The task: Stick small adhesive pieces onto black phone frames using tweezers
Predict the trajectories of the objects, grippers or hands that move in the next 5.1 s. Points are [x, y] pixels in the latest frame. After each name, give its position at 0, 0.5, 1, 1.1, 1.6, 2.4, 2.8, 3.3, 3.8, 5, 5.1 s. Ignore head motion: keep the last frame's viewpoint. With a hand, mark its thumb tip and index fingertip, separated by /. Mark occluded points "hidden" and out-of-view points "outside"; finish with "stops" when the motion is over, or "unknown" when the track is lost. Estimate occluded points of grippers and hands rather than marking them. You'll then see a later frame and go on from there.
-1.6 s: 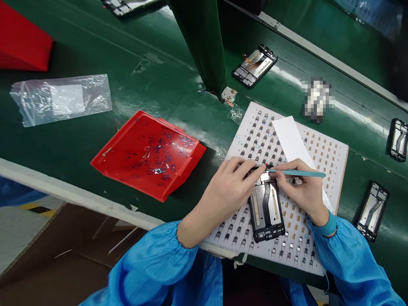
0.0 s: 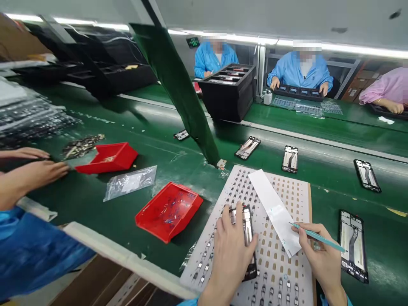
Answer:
teal tweezers: [317, 237] [327, 255] [313, 243] [313, 243] [331, 239] [292, 217] [292, 218] [275, 232] [264, 229] [262, 207] [262, 209]
black phone frame: [244, 241] [264, 165] [238, 133] [239, 133] [233, 150] stops
black phone frame: [248, 147] [248, 147] [248, 147] [248, 147] [262, 143] [243, 244] [240, 242] [239, 243] [239, 243] [239, 245] [240, 246]
left hand: [247, 230]/[240, 203] [259, 178]/[251, 145] [243, 136]/[239, 130] [244, 136]/[240, 131] [267, 154]/[260, 138] [238, 262]/[253, 252] [231, 235]/[240, 231] [241, 234]/[244, 236] [224, 238]/[225, 245] [231, 222]/[243, 212] [232, 222]/[243, 213]
right hand: [300, 231]/[297, 229] [305, 243]/[302, 236] [290, 234]/[292, 223] [293, 233]/[293, 226] [309, 228]/[310, 225] [276, 216]/[280, 218] [276, 217]/[280, 220] [260, 235]/[262, 236] [250, 225]/[249, 224] [247, 208]/[252, 210] [248, 208]/[253, 210]

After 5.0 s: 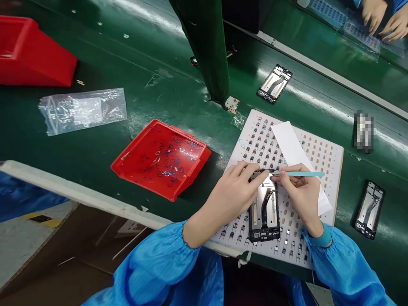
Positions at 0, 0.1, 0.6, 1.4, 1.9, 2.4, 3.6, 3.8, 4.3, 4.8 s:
teal tweezers: [298, 173] [298, 175] [333, 191] [350, 209] [347, 210] [348, 211] [300, 174] [299, 175] [299, 177] [297, 181]
left hand: [253, 182]/[267, 173] [255, 182]/[267, 174] [260, 186]/[267, 172] [298, 201]/[305, 195] [303, 226]/[311, 218] [305, 228]/[311, 219] [255, 176]/[263, 170] [255, 177]/[264, 171] stops
right hand: [278, 171]/[281, 173] [279, 172]/[282, 174] [310, 184]/[312, 184] [330, 209]/[331, 207] [327, 212]/[328, 212] [330, 213]/[329, 212] [280, 171]/[282, 173] [279, 172]/[282, 173] [279, 173]/[281, 175] [277, 178]/[277, 178]

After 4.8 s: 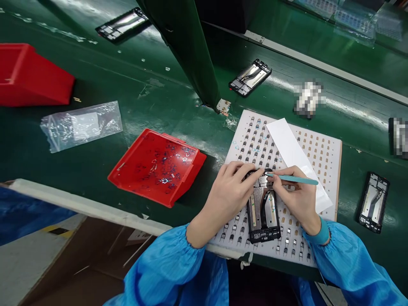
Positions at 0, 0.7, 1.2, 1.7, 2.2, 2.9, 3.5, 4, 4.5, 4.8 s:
teal tweezers: [293, 178] [292, 180] [358, 211] [370, 220] [373, 220] [374, 207] [347, 221] [350, 223] [320, 221] [305, 219]
black phone frame: [263, 207] [263, 207] [263, 204] [268, 91] [240, 63] [257, 86] stops
black phone frame: [250, 77] [250, 77] [250, 77] [250, 77] [250, 77] [316, 121] [270, 210] [274, 212] [271, 213] [271, 213]
left hand: [251, 179]/[262, 170] [250, 175]/[264, 168] [271, 201]/[252, 172] [276, 105]/[264, 60] [261, 73]/[252, 61] [287, 139]/[308, 112] [262, 230]/[301, 233] [266, 213]/[280, 214] [268, 218]/[278, 211] [258, 216]/[265, 219]
right hand: [274, 177]/[273, 177] [275, 177]/[273, 178] [331, 202]/[333, 197] [341, 206]/[340, 199] [343, 204]/[343, 196] [353, 194]/[354, 194] [325, 215]/[326, 215] [330, 217]/[329, 217] [298, 218]/[300, 218] [286, 217]/[288, 218]

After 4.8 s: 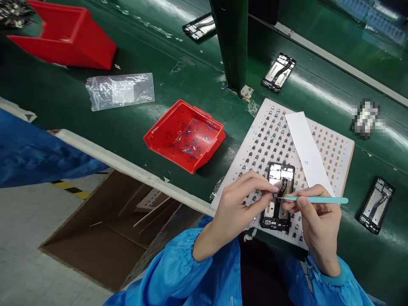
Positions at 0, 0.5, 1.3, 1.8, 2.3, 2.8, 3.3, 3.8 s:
teal tweezers: [314, 200] [312, 213] [319, 173] [318, 173] [317, 174] [322, 177] [331, 178] [334, 191]
black phone frame: [278, 196] [278, 196] [278, 196] [278, 197] [283, 198] [289, 201] [299, 209] [299, 209]
left hand: [271, 191]/[278, 193] [267, 188]/[267, 193] [194, 141]/[197, 122] [270, 176]/[283, 170] [271, 174]/[285, 167] [273, 176]/[286, 167] [276, 156]/[284, 152] [263, 139]/[270, 141]
right hand: [296, 197]/[297, 198] [284, 201]/[289, 196] [301, 167]/[302, 170] [300, 167]/[301, 170] [300, 169]/[299, 171] [307, 170]/[306, 172] [312, 170]/[312, 171] [333, 187]/[328, 179]

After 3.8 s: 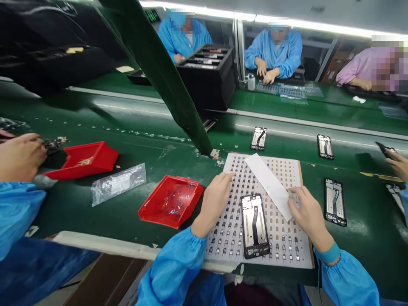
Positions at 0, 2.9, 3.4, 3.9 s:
teal tweezers: [295, 200] outside outside hidden
right hand: [292, 197]/[288, 192] outside outside unknown

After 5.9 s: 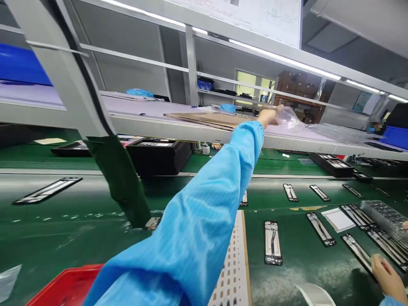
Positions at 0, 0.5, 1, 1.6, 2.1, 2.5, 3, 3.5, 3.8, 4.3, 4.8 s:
teal tweezers: hidden [308, 305] [260, 293] [266, 260] [241, 246] [255, 233] [249, 237] [250, 238] [250, 238] [251, 240] [244, 240]
clear plastic bag of adhesive sheets: [290, 122] [283, 147] hidden hidden hidden hidden hidden hidden hidden hidden hidden
grey adhesive sheet with white border: hidden [275, 275] [231, 262] [230, 259] [222, 246] [223, 249] [226, 254] [226, 254] [226, 254] [227, 254] [222, 250]
left hand: [281, 84]/[281, 104] [261, 242]/[259, 227] [236, 235]/[236, 229] [229, 274]/[235, 257] [230, 261]/[237, 259] [225, 261]/[233, 253] [226, 268]/[234, 260] [224, 268]/[233, 261] [225, 268]/[233, 260] [225, 268]/[234, 259] [216, 269]/[225, 258]

